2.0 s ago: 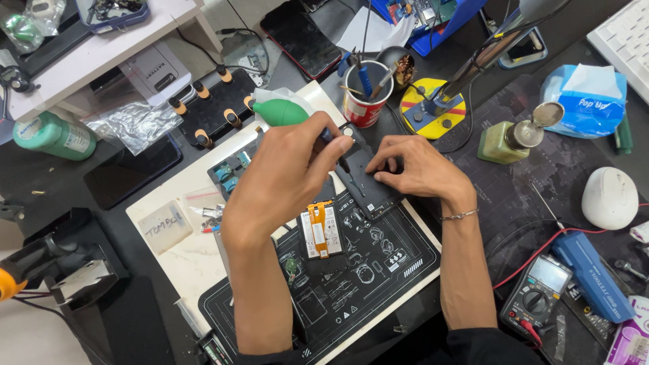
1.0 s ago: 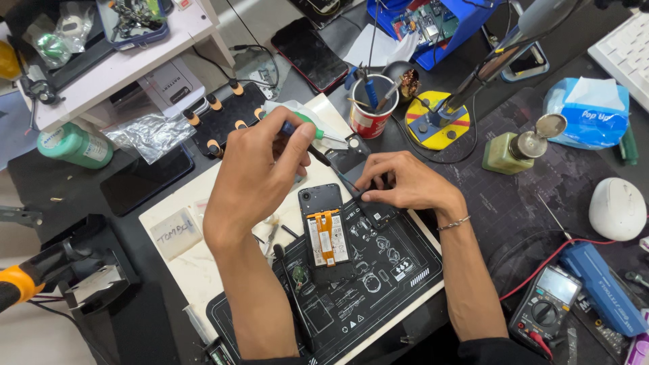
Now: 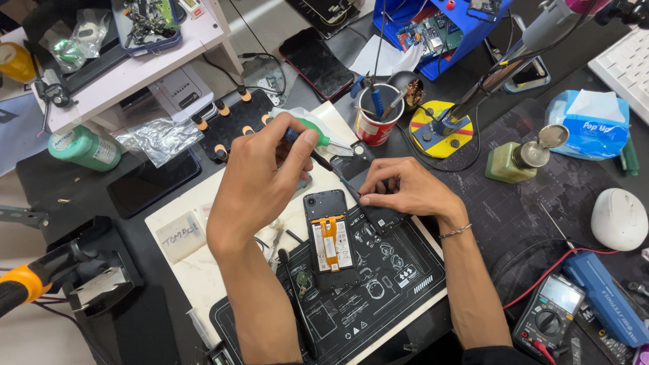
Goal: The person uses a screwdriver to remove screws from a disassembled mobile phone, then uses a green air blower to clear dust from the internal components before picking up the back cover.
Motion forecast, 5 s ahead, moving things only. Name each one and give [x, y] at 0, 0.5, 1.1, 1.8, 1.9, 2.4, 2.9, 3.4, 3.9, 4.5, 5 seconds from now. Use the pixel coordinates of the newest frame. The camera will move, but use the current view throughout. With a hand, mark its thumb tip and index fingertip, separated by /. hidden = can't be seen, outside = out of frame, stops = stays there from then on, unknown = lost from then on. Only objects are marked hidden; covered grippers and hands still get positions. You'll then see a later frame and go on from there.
left hand: [313, 135]/[309, 143] [313, 135]/[307, 144] [316, 135]/[310, 145] [323, 141]/[314, 146] [328, 146]/[315, 150] [330, 142]/[313, 144] [336, 138]/[316, 142] [333, 142]/[320, 144] [329, 150]/[320, 140] [339, 152]/[335, 122] [350, 142]/[332, 136]
right hand: [362, 204]/[362, 196] [362, 202]/[364, 195] [362, 201]/[366, 195] [361, 202]/[364, 195] [360, 201]/[362, 193] [356, 196]/[351, 182] [358, 198]/[352, 184] [356, 196]/[350, 184] [355, 197]/[350, 183] [348, 215]/[350, 185] [349, 217]/[348, 187]

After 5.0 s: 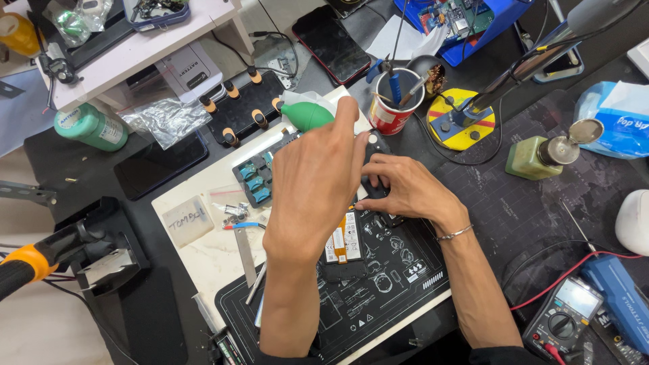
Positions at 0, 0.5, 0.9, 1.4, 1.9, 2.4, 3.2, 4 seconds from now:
left hand: [363, 133]/[345, 126] [351, 141]/[334, 129] [349, 137]/[334, 129] [351, 144]/[346, 122] [356, 141]/[358, 109] [345, 145]/[342, 111] [354, 143]/[350, 106] [347, 140]/[346, 104]

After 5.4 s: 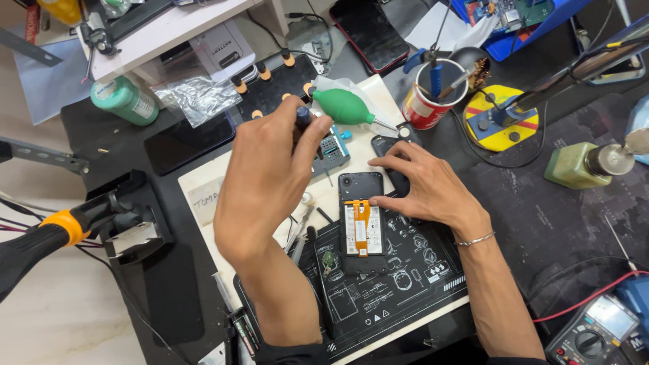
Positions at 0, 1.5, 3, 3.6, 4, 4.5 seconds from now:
blue-handled precision screwdriver: [317, 148] [327, 142] [342, 135] [324, 135] [322, 153] [324, 152]
left hand: [328, 119]/[305, 130] [335, 114]/[317, 120] [362, 112]/[338, 123] [331, 116]/[314, 126] [309, 127]/[305, 114] [318, 125]/[320, 96]

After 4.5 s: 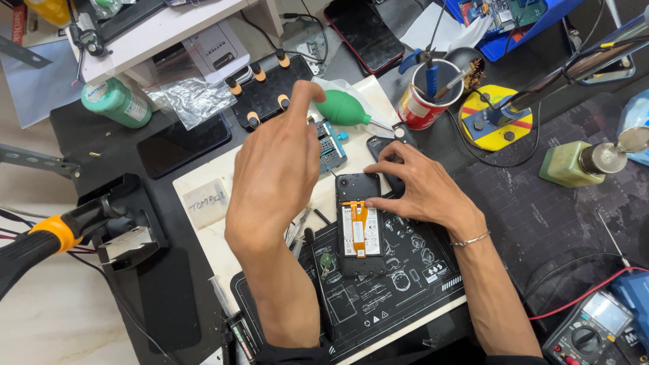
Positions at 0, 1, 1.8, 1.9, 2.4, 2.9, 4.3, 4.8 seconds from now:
blue-handled precision screwdriver: [319, 154] [326, 158] [324, 144] [327, 144] [378, 163] [386, 169] [378, 166] [374, 162]
left hand: [313, 126]/[315, 97] [317, 122]/[321, 89] [317, 115]/[312, 108] [319, 121]/[313, 116] [378, 148]/[366, 149] [389, 154]/[375, 156] [378, 148]/[366, 151] [371, 143]/[359, 148]
right hand: [369, 207]/[369, 172] [369, 207]/[369, 171] [408, 175]/[394, 162] [414, 176]/[402, 164] [426, 185]/[416, 179] [427, 190]/[412, 184] [429, 193]/[411, 189] [425, 192]/[408, 187]

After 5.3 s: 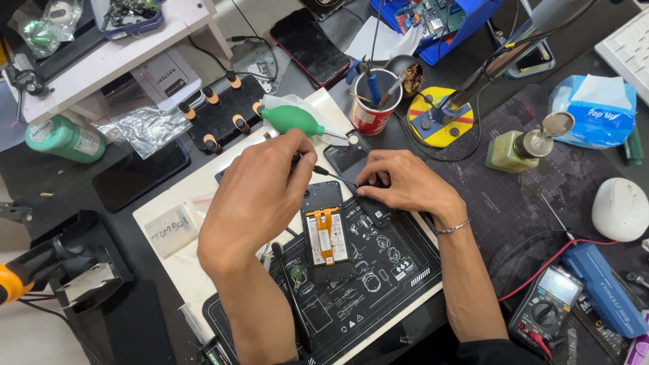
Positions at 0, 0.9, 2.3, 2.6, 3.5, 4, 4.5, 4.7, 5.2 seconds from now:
blue-handled precision screwdriver: [318, 169] [308, 159] [282, 165] [285, 163] [293, 171] stops
left hand: [311, 154]/[304, 156] [303, 145]/[299, 146] [295, 149]/[274, 154] [297, 147]/[277, 151] [286, 145]/[276, 141] [280, 139]/[273, 114] [284, 136]/[274, 120] [284, 146]/[280, 107] [288, 144]/[272, 130]
right hand: [359, 195]/[358, 184] [362, 175]/[360, 167] [338, 195]/[336, 181] stops

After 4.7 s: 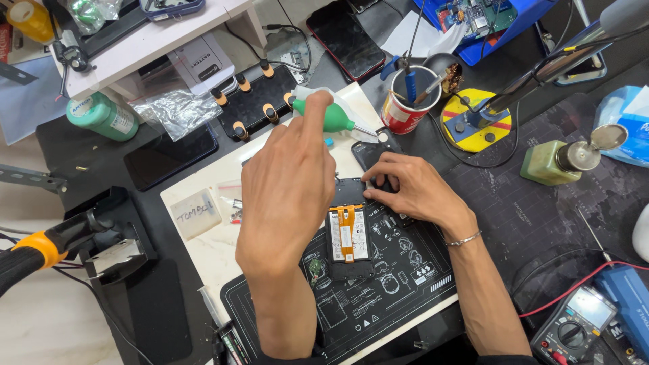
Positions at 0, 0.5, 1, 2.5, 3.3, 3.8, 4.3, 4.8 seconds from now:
left hand: [322, 138]/[322, 97] [323, 136]/[309, 121] [334, 146]/[322, 127] [330, 146]/[333, 112] [330, 136]/[327, 103] [330, 137]/[328, 110] [333, 144]/[344, 99] [327, 134]/[326, 102]

